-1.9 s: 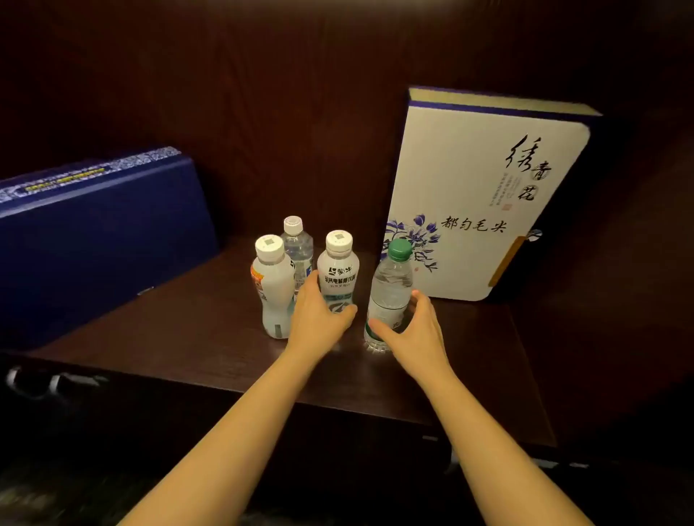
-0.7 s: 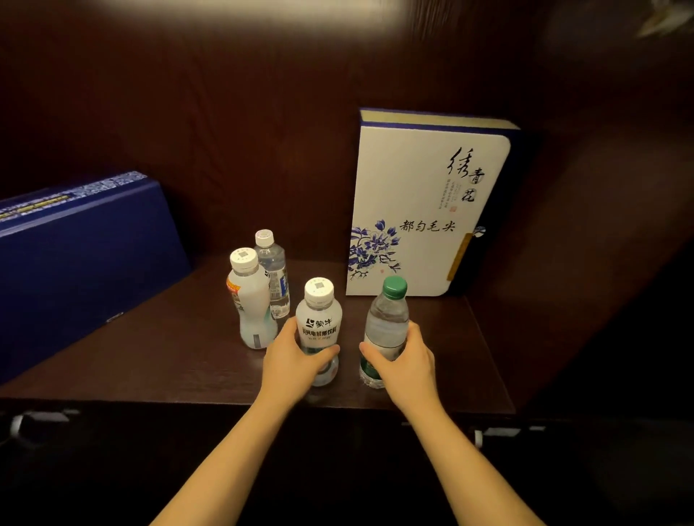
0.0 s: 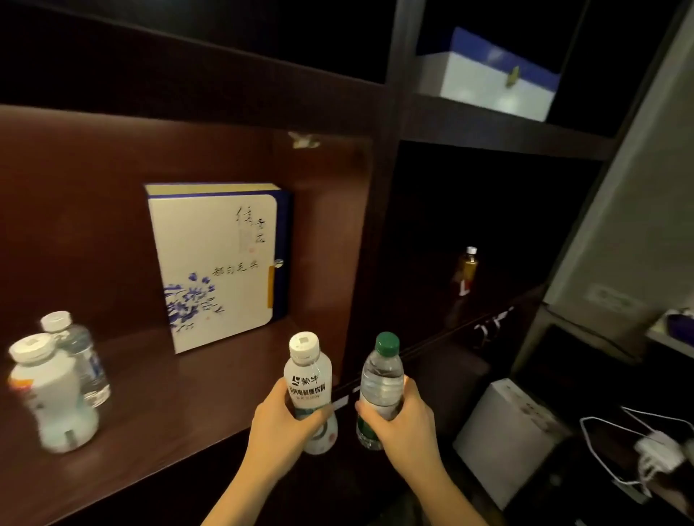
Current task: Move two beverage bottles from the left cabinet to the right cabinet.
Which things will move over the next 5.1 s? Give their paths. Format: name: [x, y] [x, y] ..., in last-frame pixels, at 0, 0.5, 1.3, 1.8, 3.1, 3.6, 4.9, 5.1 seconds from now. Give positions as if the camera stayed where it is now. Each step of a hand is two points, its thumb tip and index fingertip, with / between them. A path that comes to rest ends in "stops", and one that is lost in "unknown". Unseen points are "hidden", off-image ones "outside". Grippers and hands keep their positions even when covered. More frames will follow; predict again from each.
white Mengniu drink bottle: [310, 392] [450, 367] [461, 296] [437, 277] [429, 274] stops
green-capped water bottle: [381, 390] [518, 379] [512, 306] [474, 279] [441, 273] [441, 272] [460, 278] [460, 278]
left hand: [331, 413]/[313, 380] [472, 390]/[446, 352] [477, 308]/[457, 284] [449, 286]/[434, 267] [440, 281]/[428, 265] [438, 284]/[421, 269] [405, 296]/[389, 279] [353, 337]/[336, 319]
right hand: [357, 407]/[378, 381] [496, 386]/[519, 366] [501, 310]/[512, 299] [466, 284]/[475, 274] [442, 278]/[444, 268] [442, 278]/[444, 267] [455, 268]/[448, 248] [408, 297]/[399, 271]

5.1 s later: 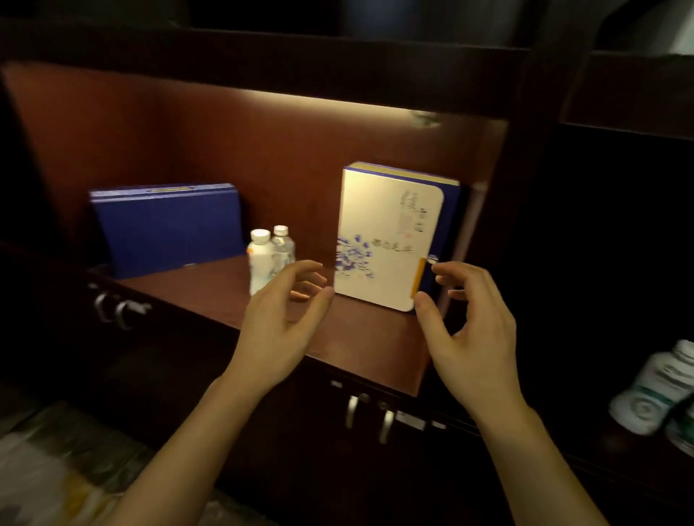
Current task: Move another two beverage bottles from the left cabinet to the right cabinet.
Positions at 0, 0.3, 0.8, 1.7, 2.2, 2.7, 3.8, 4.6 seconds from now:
white Mengniu bottle with orange patch: [260, 261] [260, 261] [260, 261] [263, 262] [262, 270] [288, 290] [557, 375] [547, 350]
clear bottle with blue label and white cap: [283, 252] [283, 252] [283, 252] [284, 257] [300, 272] [342, 281] [651, 410] [606, 379]
left hand: [329, 290]/[326, 268] [239, 281]/[232, 262] [271, 265]/[251, 248] [276, 263]/[256, 252] [277, 272]/[257, 256] [307, 296]/[287, 270] [586, 393]/[549, 351] [572, 359]/[537, 333]
right hand: [423, 298]/[435, 270] [302, 276]/[310, 255] [294, 263]/[308, 246] [274, 265]/[290, 251] [289, 277]/[310, 260] [326, 295]/[353, 269] [628, 413]/[693, 398] [597, 380]/[624, 367]

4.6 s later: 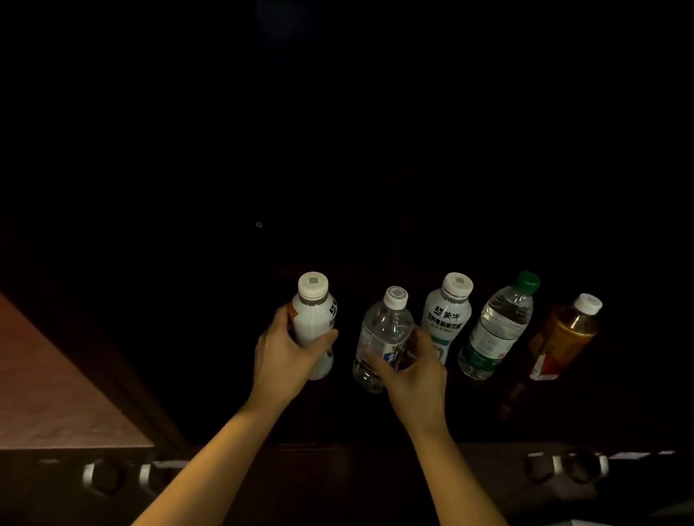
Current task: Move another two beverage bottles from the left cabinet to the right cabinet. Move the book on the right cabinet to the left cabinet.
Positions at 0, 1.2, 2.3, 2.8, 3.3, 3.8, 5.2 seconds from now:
white Mengniu bottle with orange patch: [313, 325] [310, 327] [278, 339] stops
clear bottle with blue label and white cap: [384, 338] [373, 334] [356, 342] stops
white book-shaped tea box with blue flowers: [69, 205] [69, 205] [69, 205] [69, 205] [69, 205] [79, 192] outside
left hand: [336, 334]/[304, 304] [317, 340]/[280, 299] outside outside outside outside/[18, 225] outside
right hand: [365, 352]/[396, 321] [360, 353]/[397, 314] outside outside [81, 252]/[144, 234] [131, 219]/[188, 220] [39, 294]/[121, 283]

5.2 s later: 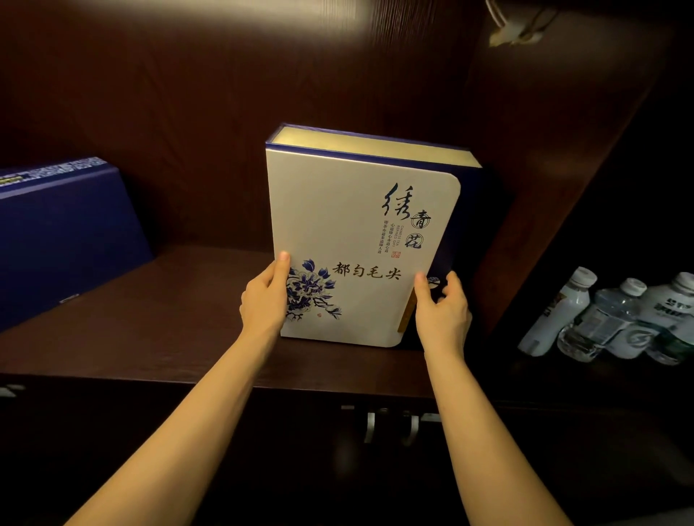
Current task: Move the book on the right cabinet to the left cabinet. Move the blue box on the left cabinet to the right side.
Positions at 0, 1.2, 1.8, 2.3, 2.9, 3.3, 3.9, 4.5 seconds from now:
white book-shaped tea box with blue flowers: [362, 241] [267, 268] stops
blue gift box with patterned stripe: [60, 241] [60, 241] [60, 241] [60, 241] [51, 258] [42, 266] [12, 276] outside
left hand: [282, 251]/[285, 258] [227, 274]/[218, 260] outside outside outside outside outside outside
right hand: [422, 271]/[452, 267] [398, 278]/[436, 242] [75, 289]/[84, 231] [4, 226]/[25, 183] [51, 180]/[99, 162] [41, 176]/[86, 160] [7, 182]/[44, 169] outside

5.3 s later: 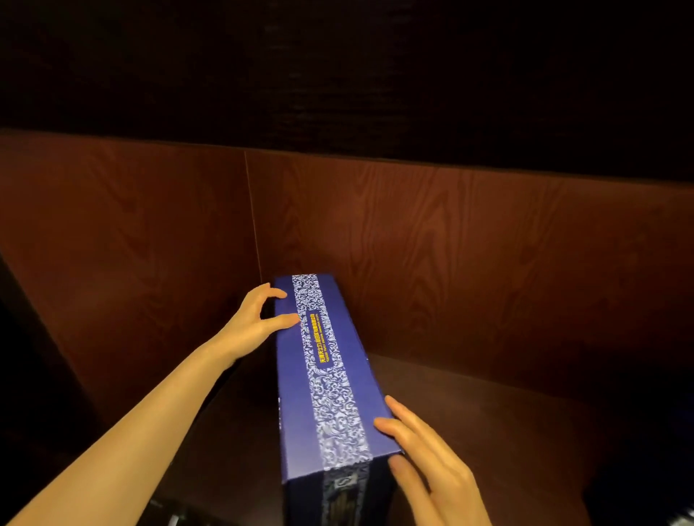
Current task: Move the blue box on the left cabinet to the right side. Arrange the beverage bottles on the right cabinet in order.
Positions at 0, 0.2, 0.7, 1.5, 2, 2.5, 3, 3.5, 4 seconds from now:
blue gift box with patterned stripe: [331, 396] [360, 399] [347, 402] [341, 393] [337, 392] [334, 384] [332, 372] stops
left hand: [296, 318]/[289, 296] [309, 307]/[286, 278] [279, 319]/[241, 298] [259, 343]/[219, 330] [258, 342]/[213, 326] [267, 367]/[228, 329] [295, 443]/[277, 382] outside/[472, 480] outside
right hand: [390, 458]/[373, 425] [454, 425]/[438, 395] [460, 389]/[442, 376] [445, 335]/[435, 342] [447, 336]/[435, 342] [462, 357]/[467, 337] [450, 481]/[474, 418] outside outside

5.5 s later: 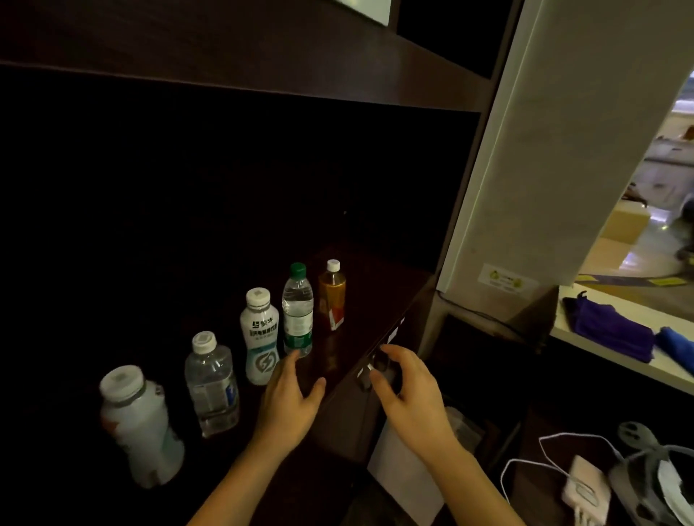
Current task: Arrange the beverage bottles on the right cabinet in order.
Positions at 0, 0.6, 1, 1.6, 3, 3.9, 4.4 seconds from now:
left hand: [323, 378]/[296, 345] [329, 338]/[285, 325] [325, 327]/[290, 317] [313, 330]/[283, 321] [317, 341]/[279, 330] [253, 401]/[199, 404] [234, 391]/[193, 389]
right hand: [372, 372]/[378, 346] [351, 324]/[359, 300] [325, 317]/[336, 291] [332, 317]/[331, 292] [344, 310]/[342, 279] [274, 361]/[275, 318] [263, 362]/[261, 327]

